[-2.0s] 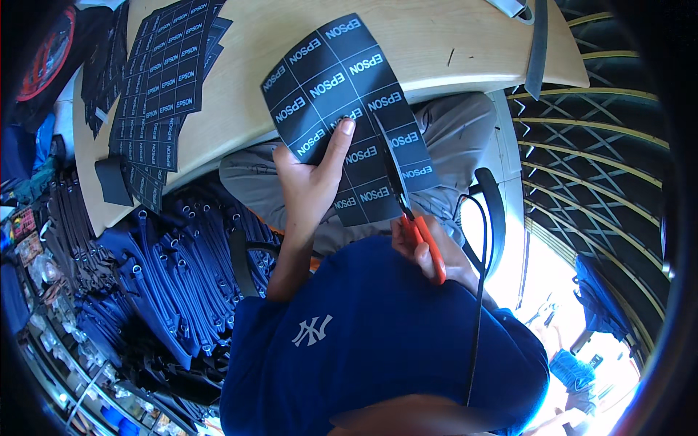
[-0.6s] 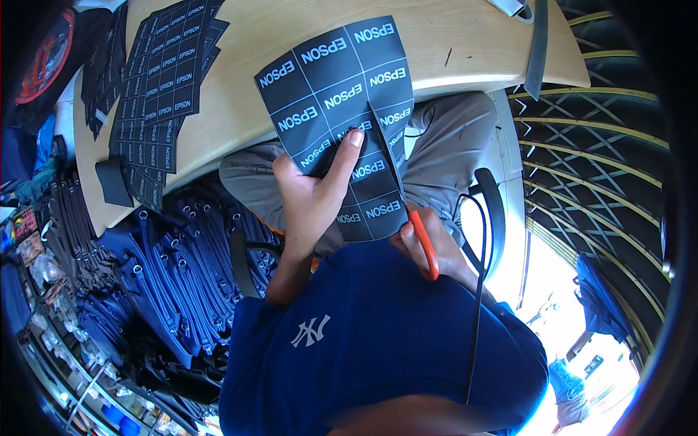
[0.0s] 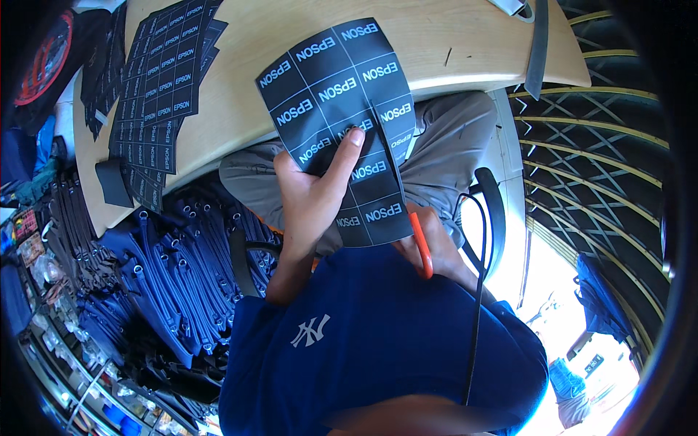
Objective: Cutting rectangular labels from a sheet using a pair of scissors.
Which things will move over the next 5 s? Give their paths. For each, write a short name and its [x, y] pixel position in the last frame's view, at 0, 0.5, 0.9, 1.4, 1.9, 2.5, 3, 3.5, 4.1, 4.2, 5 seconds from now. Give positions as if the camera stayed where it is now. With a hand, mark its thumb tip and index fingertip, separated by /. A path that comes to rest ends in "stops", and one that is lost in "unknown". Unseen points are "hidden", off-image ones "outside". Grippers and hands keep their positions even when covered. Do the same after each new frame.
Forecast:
black EPSON label sheet: [344, 125] [345, 134] [344, 133] [341, 138] [346, 139] [350, 140] [351, 117] [346, 117] stops
left hand: [355, 133]/[349, 127] [359, 138]/[354, 133] [359, 141]/[354, 132] [357, 140]/[352, 132] [363, 149]/[358, 137] [362, 152]/[356, 137] [343, 107]/[336, 95] [355, 123]/[345, 107] [345, 117]/[338, 104] [347, 118]/[338, 106] [350, 123]/[342, 111]
right hand: [389, 231]/[394, 226] [405, 244]/[399, 231] [390, 225]/[398, 230] [388, 229]/[396, 231] [409, 245]/[398, 231] [404, 225]/[402, 236] [395, 236]/[402, 237] [424, 259]/[405, 232] [426, 253]/[406, 234] [426, 255]/[405, 232] [398, 230]/[400, 231]

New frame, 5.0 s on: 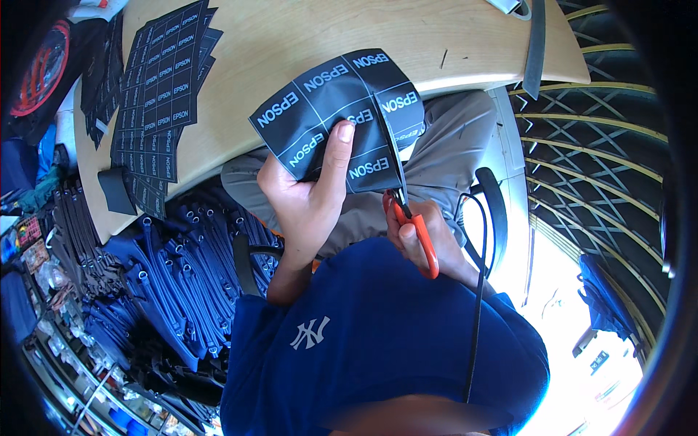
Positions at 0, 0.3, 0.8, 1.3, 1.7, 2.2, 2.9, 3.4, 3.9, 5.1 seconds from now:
black EPSON label sheet: [341, 120] [341, 122] [349, 128] [347, 128] [348, 138] [354, 152] [350, 158] [347, 162] hidden [349, 175]
left hand: [346, 129]/[338, 118] [346, 132]/[338, 119] [357, 138]/[349, 127] [355, 136]/[348, 127] [333, 135]/[325, 122] [348, 136]/[344, 129] unknown
right hand: [397, 234]/[400, 234] [399, 236]/[402, 233] [417, 246]/[406, 236] [405, 236]/[405, 232] [397, 241]/[406, 235] [410, 252]/[404, 233] [398, 235]/[403, 231] [400, 255]/[401, 227] [408, 260]/[398, 228] [433, 267]/[397, 227]

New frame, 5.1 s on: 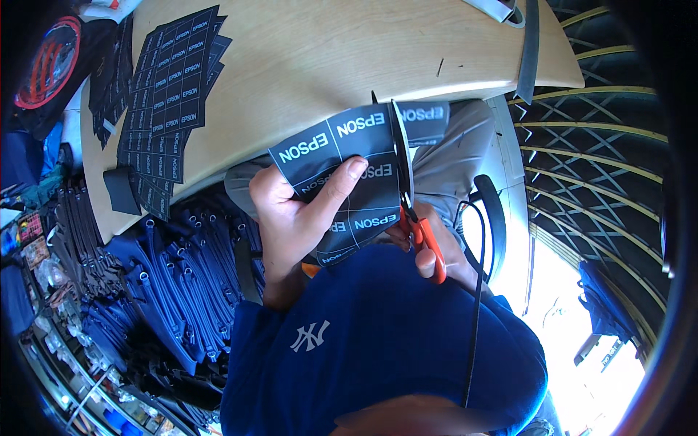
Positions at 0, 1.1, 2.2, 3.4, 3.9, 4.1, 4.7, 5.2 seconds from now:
orange-handled scissors: [409, 206] [388, 165] [387, 55] [379, 138] [363, 108] [358, 98] [361, 50] [410, 172]
black EPSON label sheet: [349, 177] [318, 133] [262, 68] [285, 47] [317, 98] [307, 115] [305, 91] [297, 78]
left hand: [357, 163]/[349, 151] [323, 115]/[317, 108] [254, 28]/[246, 20] [279, 102]/[263, 91] [315, 160]/[302, 140] [310, 162]/[277, 134] [297, 144]/[305, 135] [312, 142]/[322, 137]
right hand: [430, 266]/[396, 231] [384, 207]/[390, 197] [416, 64]/[368, 116] [391, 168]/[379, 188] [330, 146]/[334, 131] [323, 130]/[327, 125] [319, 77]/[325, 79] [405, 214]/[396, 188]

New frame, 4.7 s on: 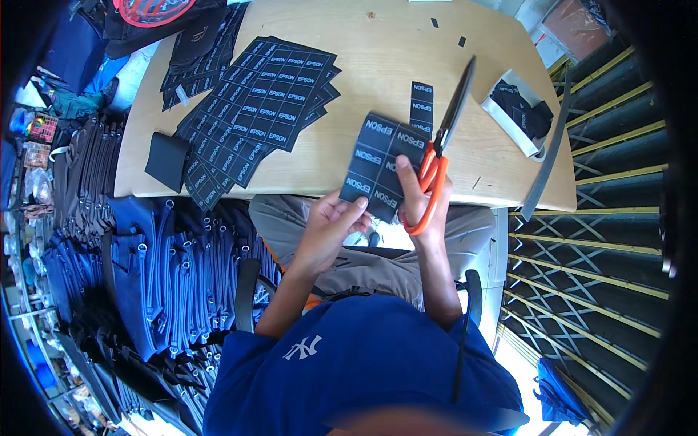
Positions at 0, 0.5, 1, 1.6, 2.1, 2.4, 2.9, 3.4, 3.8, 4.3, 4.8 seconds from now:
orange-handled scissors: [436, 155] [433, 251] [423, 290] [404, 267] [402, 268] [402, 270] [402, 272] stops
black EPSON label sheet: [385, 166] [379, 151] [387, 160] [387, 166] [381, 166] [381, 166] [382, 168] [381, 168] [371, 168] [371, 172] [374, 177]
left hand: [362, 202]/[367, 197] [372, 204]/[378, 204] [382, 215]/[381, 207] [385, 217]/[378, 218] [382, 218]/[377, 219] [384, 218]/[373, 224] [385, 219]/[370, 228] [384, 219]/[372, 226] [383, 217]/[382, 215] [372, 205]/[375, 200] [378, 210]/[379, 207]
right hand: [402, 161]/[403, 164] [427, 277]/[415, 260] [419, 320]/[414, 303] [408, 297]/[394, 293] [406, 297]/[393, 295] [405, 292]/[391, 295] [396, 283]/[392, 299] [393, 286]/[395, 302] [390, 290]/[396, 304] [392, 298]/[399, 307] [402, 302]/[400, 309]

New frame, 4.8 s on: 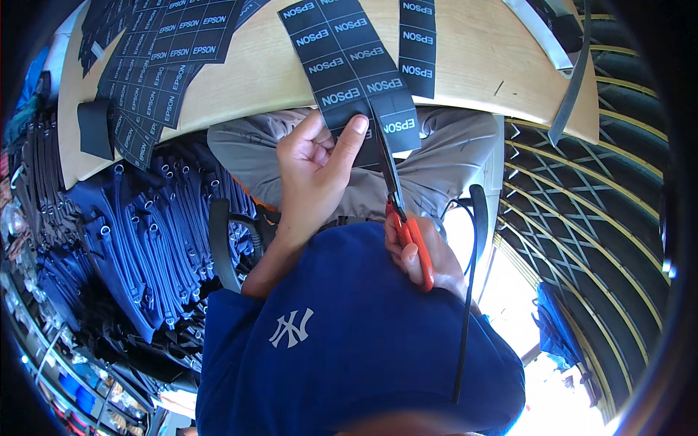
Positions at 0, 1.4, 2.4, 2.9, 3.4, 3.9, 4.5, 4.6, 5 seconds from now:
black EPSON label sheet: [350, 76] [358, 79] [361, 81] [360, 83] [369, 89] [368, 88] [370, 91] [378, 99] [375, 99]
left hand: [361, 122]/[361, 118] [371, 122]/[375, 119] [372, 123]/[377, 121] [358, 107]/[370, 109] [370, 117]/[378, 123] [371, 119]/[378, 129] [370, 111]/[377, 116] [377, 117]/[380, 126] [376, 120]/[377, 136]
right hand: [406, 252]/[401, 248] [402, 236]/[395, 241] [396, 223]/[393, 243] [389, 224]/[397, 247] [410, 240]/[393, 242] [403, 218]/[391, 244] [399, 231]/[388, 244] [407, 235]/[386, 241] [405, 229]/[384, 242]

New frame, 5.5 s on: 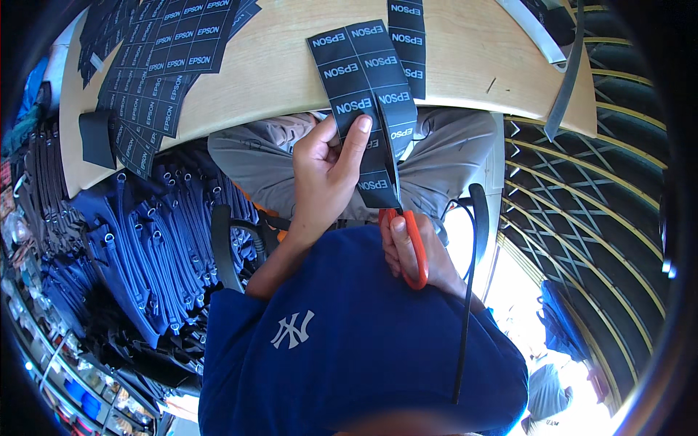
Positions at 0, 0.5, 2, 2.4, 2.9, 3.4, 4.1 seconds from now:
left hand: [366, 122]/[370, 134] [354, 112]/[364, 115] [356, 112]/[364, 115] [370, 123]/[378, 122] [364, 117]/[370, 124] [364, 110]/[369, 122] unknown
right hand: [393, 218]/[392, 249] [388, 233]/[392, 247] [388, 234]/[383, 244] [397, 227]/[381, 244] [398, 215]/[390, 245] [394, 233]/[387, 247] [393, 219]/[389, 249]

